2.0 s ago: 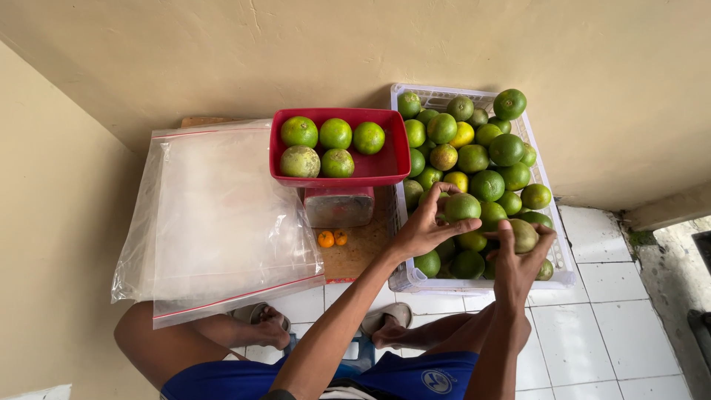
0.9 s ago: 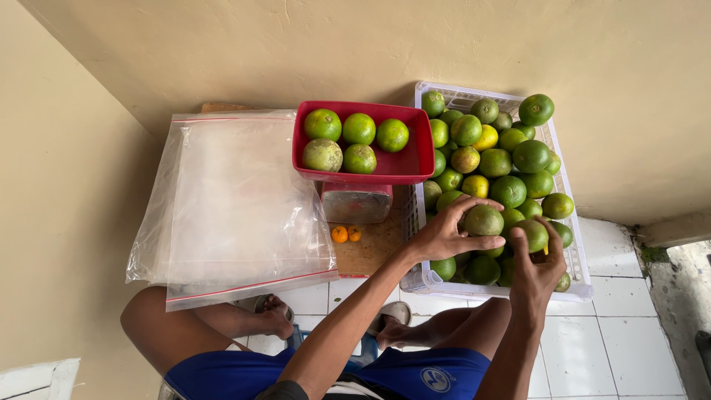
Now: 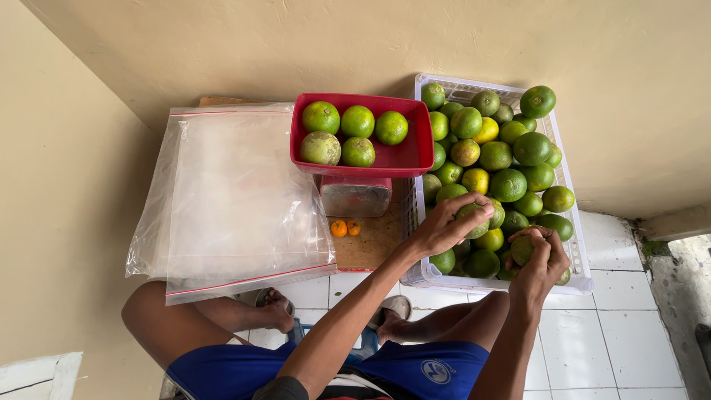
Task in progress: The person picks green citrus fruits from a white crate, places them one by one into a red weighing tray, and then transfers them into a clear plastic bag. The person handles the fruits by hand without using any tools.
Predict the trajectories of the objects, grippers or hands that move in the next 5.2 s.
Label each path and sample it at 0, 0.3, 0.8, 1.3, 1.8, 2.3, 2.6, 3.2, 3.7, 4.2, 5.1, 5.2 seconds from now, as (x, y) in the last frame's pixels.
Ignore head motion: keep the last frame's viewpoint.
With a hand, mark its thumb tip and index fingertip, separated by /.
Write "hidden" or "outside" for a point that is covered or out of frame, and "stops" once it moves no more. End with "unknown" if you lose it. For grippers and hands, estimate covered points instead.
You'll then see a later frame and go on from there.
dull green citrus fruit: (473, 220) (475, 217) (476, 212) (482, 220) (484, 216) (479, 217) (485, 217) (413, 136) (395, 146) (397, 155) (392, 162) (392, 162)
olive green citrus fruit: (524, 250) (529, 249) (525, 239) (510, 249) (518, 243) (524, 240) (520, 234) (512, 234) (512, 236) (510, 238) (488, 248) (486, 247)
left hand: (489, 210)/(495, 214) (491, 217)/(494, 210) (493, 231)/(479, 193) (486, 209)/(491, 216) (500, 236)/(495, 201) (503, 241)/(493, 195) (502, 248)/(491, 198) (418, 165)/(421, 116) (392, 165)/(399, 134) (398, 168)/(393, 144) (370, 138)/(374, 105) (353, 145)/(354, 115)
right hand: (537, 231)/(523, 233) (553, 238)/(527, 233) (505, 224)/(541, 226) (508, 230)/(504, 227) (495, 231)/(518, 221) (523, 235)/(529, 221) (499, 231)/(534, 216) (504, 223)/(527, 227) (507, 226)/(527, 226) (503, 227)/(522, 229) (465, 240)/(502, 229) (463, 240)/(500, 229)

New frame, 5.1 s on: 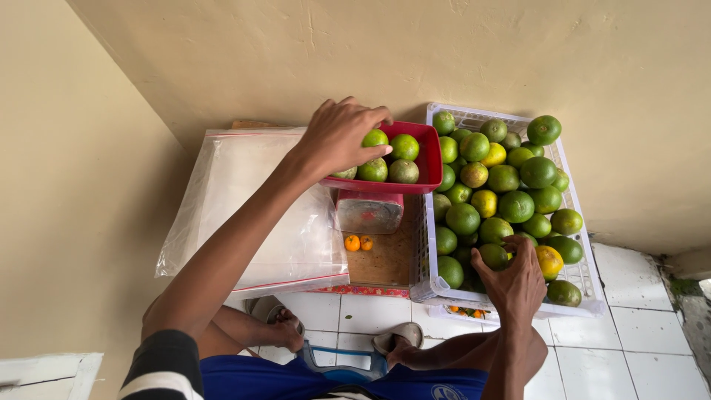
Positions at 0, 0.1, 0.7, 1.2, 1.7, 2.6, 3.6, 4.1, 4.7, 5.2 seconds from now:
pale mottled citrus fruit: (344, 171) (344, 171) (344, 171) (344, 171) (344, 171) (344, 171) (344, 171) (344, 171) (343, 158) (342, 152)
clear plastic zip bag: (264, 213) (264, 213) (264, 213) (266, 214) (260, 218) (241, 226) (240, 224) (256, 220) stops
left hand: (383, 151)/(388, 122) (367, 155)/(369, 129) (271, 268)/(260, 243) (261, 294)/(262, 273) (252, 270)/(256, 262) (223, 242)/(238, 249) (181, 196)/(197, 193) (205, 190)/(206, 198) (211, 194)/(228, 194) (212, 198)/(225, 194)
right hand: (472, 251)/(509, 242) (470, 251)/(507, 242) (473, 254)/(505, 240) (415, 262)/(430, 257) (313, 271)/(306, 264) (312, 257)/(308, 250) (310, 260)/(294, 253) (345, 171)/(364, 152) (338, 167)/(364, 156) (332, 161)/(366, 149)

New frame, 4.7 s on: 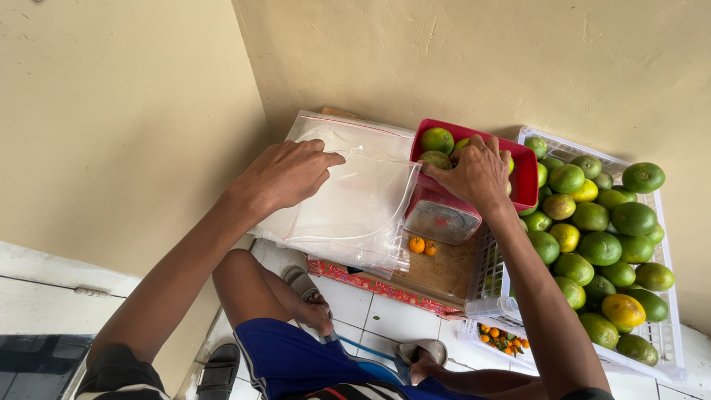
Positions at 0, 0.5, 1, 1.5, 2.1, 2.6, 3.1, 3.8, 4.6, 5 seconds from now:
pale mottled citrus fruit: (434, 162) (439, 155) (369, 207) (337, 218) hidden hidden hidden hidden hidden hidden
bright green citrus fruit: (437, 140) (437, 140) (437, 140) (437, 140) (437, 140) (437, 140) (436, 139) (348, 214) (337, 204) (337, 204)
clear plastic zip bag: (342, 202) (341, 204) (337, 207) (324, 204) (336, 201) (341, 201) (341, 201) (339, 202) (344, 203) (345, 205)
left hand: (318, 168)/(329, 171) (317, 172)/(325, 172) (323, 177)/(335, 178) (325, 184)/(340, 179) (327, 163)/(352, 140) (332, 178)/(361, 155) (339, 178)/(372, 150) (344, 181)/(375, 151) (347, 179)/(380, 142) (343, 178)/(377, 141)
right hand: (427, 169)/(452, 165) (428, 162)/(458, 158) (366, 235)/(380, 193) (338, 234)/(343, 204) (351, 222)/(343, 219) (443, 152)/(453, 128) (425, 155)/(447, 130) (350, 232)/(352, 206) (363, 226)/(350, 218) (471, 169)/(467, 156)

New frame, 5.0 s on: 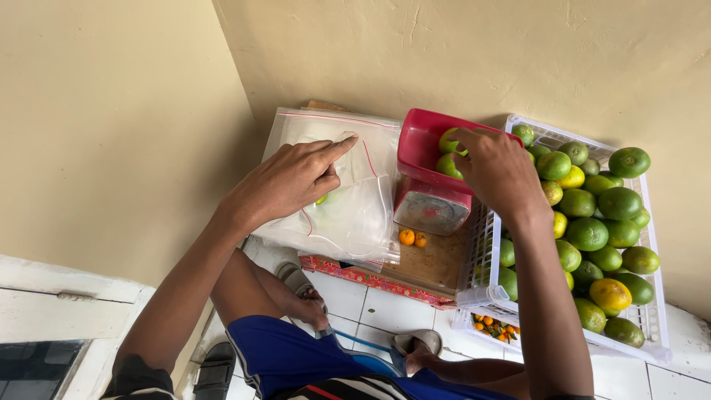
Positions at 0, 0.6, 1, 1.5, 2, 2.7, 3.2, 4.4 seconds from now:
green citrus fruit: (449, 166) (446, 160) (441, 141) (326, 224) (321, 212) (321, 212) (321, 212) hidden
clear plastic zip bag: (331, 200) (327, 202) (329, 201) (320, 200) (323, 199) (326, 201) (322, 201) (315, 197)
left hand: (327, 173)/(361, 133) (325, 175)/(358, 136) (324, 176)/(359, 138) (332, 184)/(365, 146) (332, 180)/(363, 145) (332, 174)/(363, 135) (326, 186)/(360, 148) (336, 188)/(365, 150)
right hand: (457, 159)/(453, 147) (428, 164)/(468, 154) (423, 133)/(463, 147) (318, 238)/(332, 222) (343, 219)/(327, 213) (447, 154)/(466, 130) (431, 152)/(468, 120) (329, 242)/(311, 233)

